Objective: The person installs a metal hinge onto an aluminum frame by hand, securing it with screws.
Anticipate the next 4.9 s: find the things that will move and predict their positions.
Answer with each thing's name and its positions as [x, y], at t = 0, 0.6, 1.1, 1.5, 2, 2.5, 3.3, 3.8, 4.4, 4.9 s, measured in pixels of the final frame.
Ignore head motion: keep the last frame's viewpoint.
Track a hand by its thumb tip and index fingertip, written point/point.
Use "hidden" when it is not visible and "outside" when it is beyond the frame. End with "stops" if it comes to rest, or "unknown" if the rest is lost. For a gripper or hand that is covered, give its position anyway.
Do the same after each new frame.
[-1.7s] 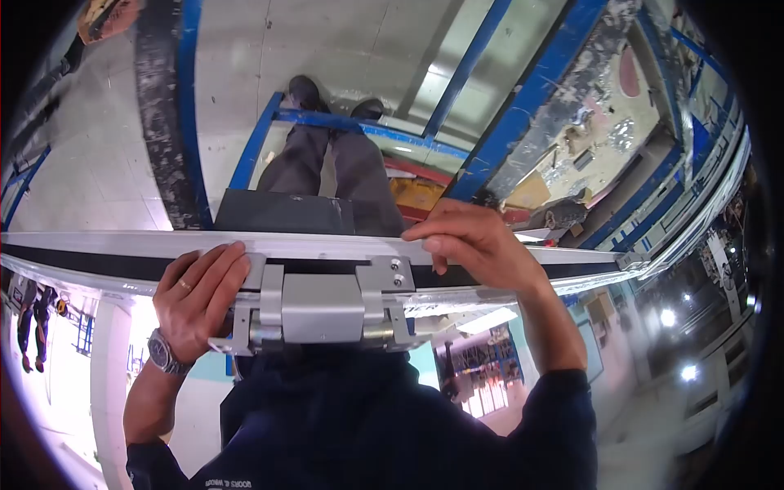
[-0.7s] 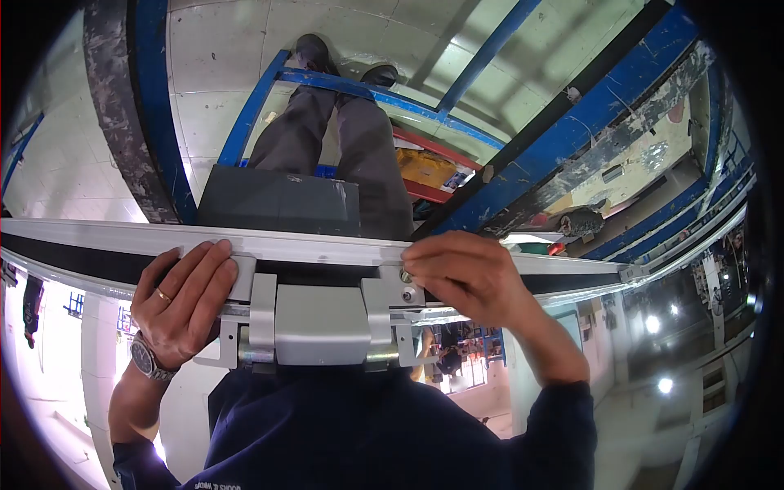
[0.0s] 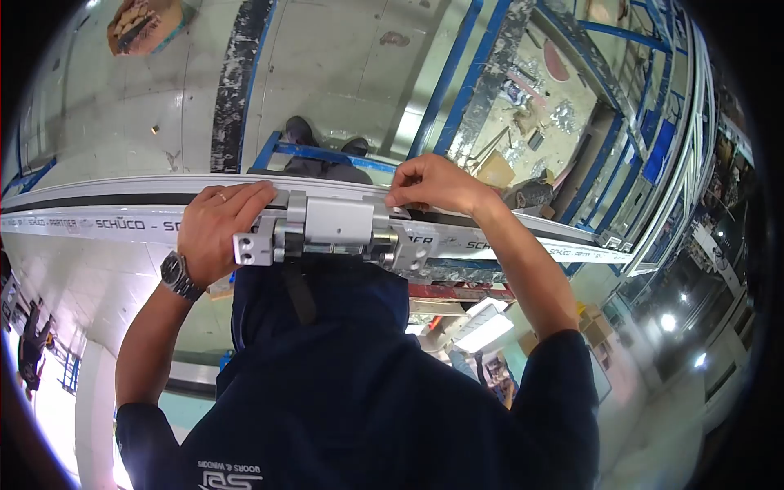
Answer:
left hand: [264, 232]/[270, 189] [257, 243]/[271, 202] [270, 245]/[270, 204] [269, 252]/[272, 201] [244, 209]/[239, 169] [247, 202]/[240, 147] [241, 211]/[229, 163] [253, 237]/[260, 203] [240, 228]/[255, 201] [245, 219]/[253, 204]
right hand: [390, 203]/[396, 203] [386, 200]/[401, 204] [386, 205]/[389, 195] [382, 200]/[397, 182] [492, 302]/[499, 293] [421, 317]/[420, 314] [446, 334]/[450, 330] [376, 164]/[372, 145] [278, 190]/[269, 181] [279, 182]/[269, 180]

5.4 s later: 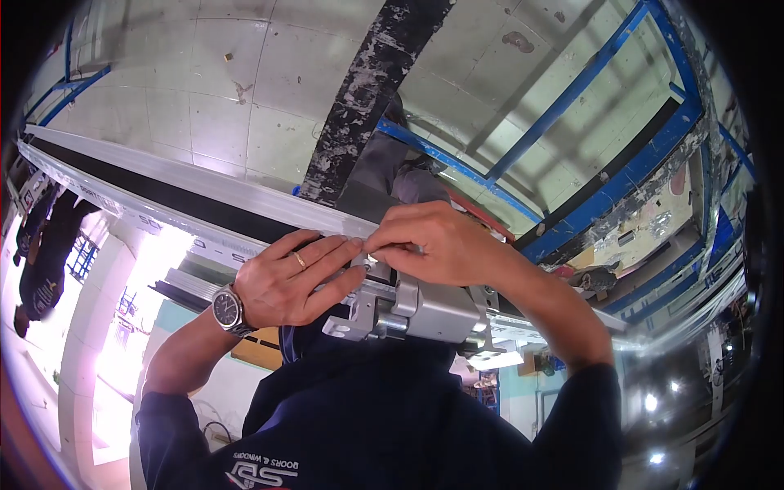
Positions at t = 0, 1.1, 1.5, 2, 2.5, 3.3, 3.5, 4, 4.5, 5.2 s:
left hand: [338, 279]/[354, 267] [328, 288]/[355, 274] [324, 292]/[355, 275] [322, 292]/[357, 275] [322, 301]/[357, 285] [322, 298]/[357, 283] [322, 294]/[356, 277] [324, 299]/[355, 283] stops
right hand: [385, 258]/[371, 247] [376, 255]/[366, 243] [381, 241]/[381, 235] [375, 248]/[376, 237] [378, 247]/[375, 235] [367, 250]/[373, 240] [371, 250]/[372, 240] [376, 251]/[367, 233] [369, 252]/[376, 247] [367, 243]/[374, 241]

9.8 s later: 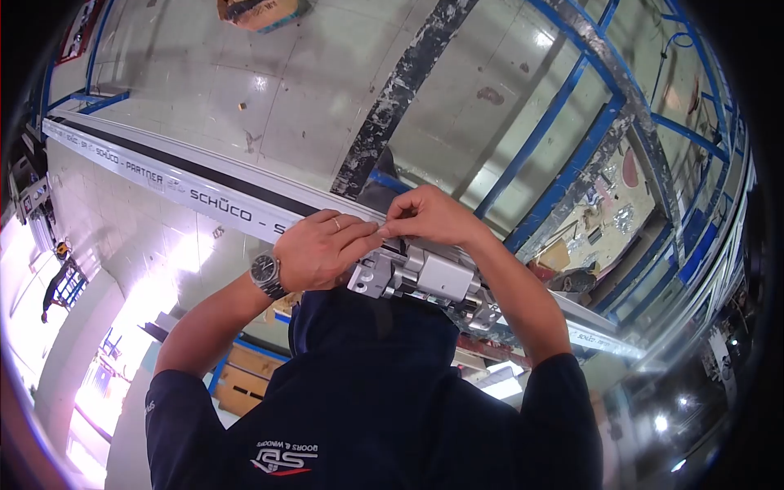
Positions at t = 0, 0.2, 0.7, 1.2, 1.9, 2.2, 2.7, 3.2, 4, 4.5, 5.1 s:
left hand: [346, 263]/[378, 236] [351, 257]/[377, 236] [362, 242]/[377, 231] [365, 243]/[376, 235] stops
right hand: [384, 230]/[389, 231] [391, 228]/[384, 222] [398, 222]/[391, 213] [390, 226]/[383, 215] [392, 224]/[384, 219] [389, 232]/[385, 219] [389, 226]/[384, 220] [388, 227]/[390, 223] [392, 228]/[384, 215] [392, 243]/[383, 223] [386, 235]/[387, 227]

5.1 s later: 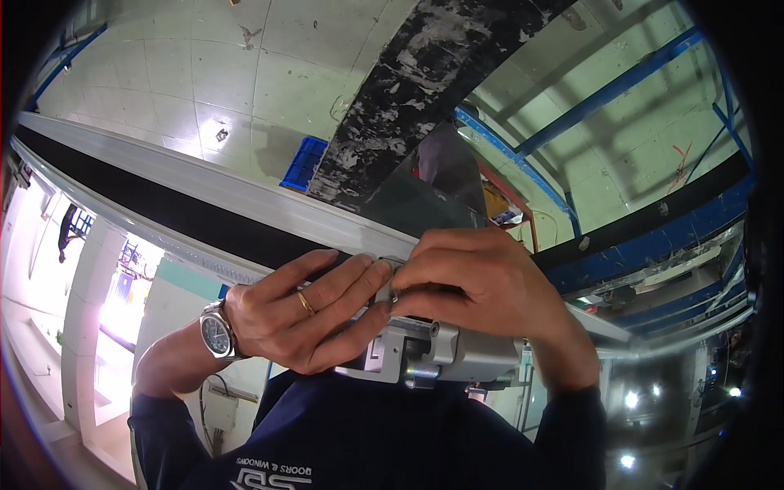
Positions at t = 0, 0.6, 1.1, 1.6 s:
left hand: [369, 314]/[381, 303] [359, 318]/[369, 312] [338, 316]/[400, 323] [346, 292]/[389, 281]
right hand: [404, 308]/[407, 287] [401, 311]/[408, 288] [442, 320]/[433, 255] [556, 398]/[566, 386]

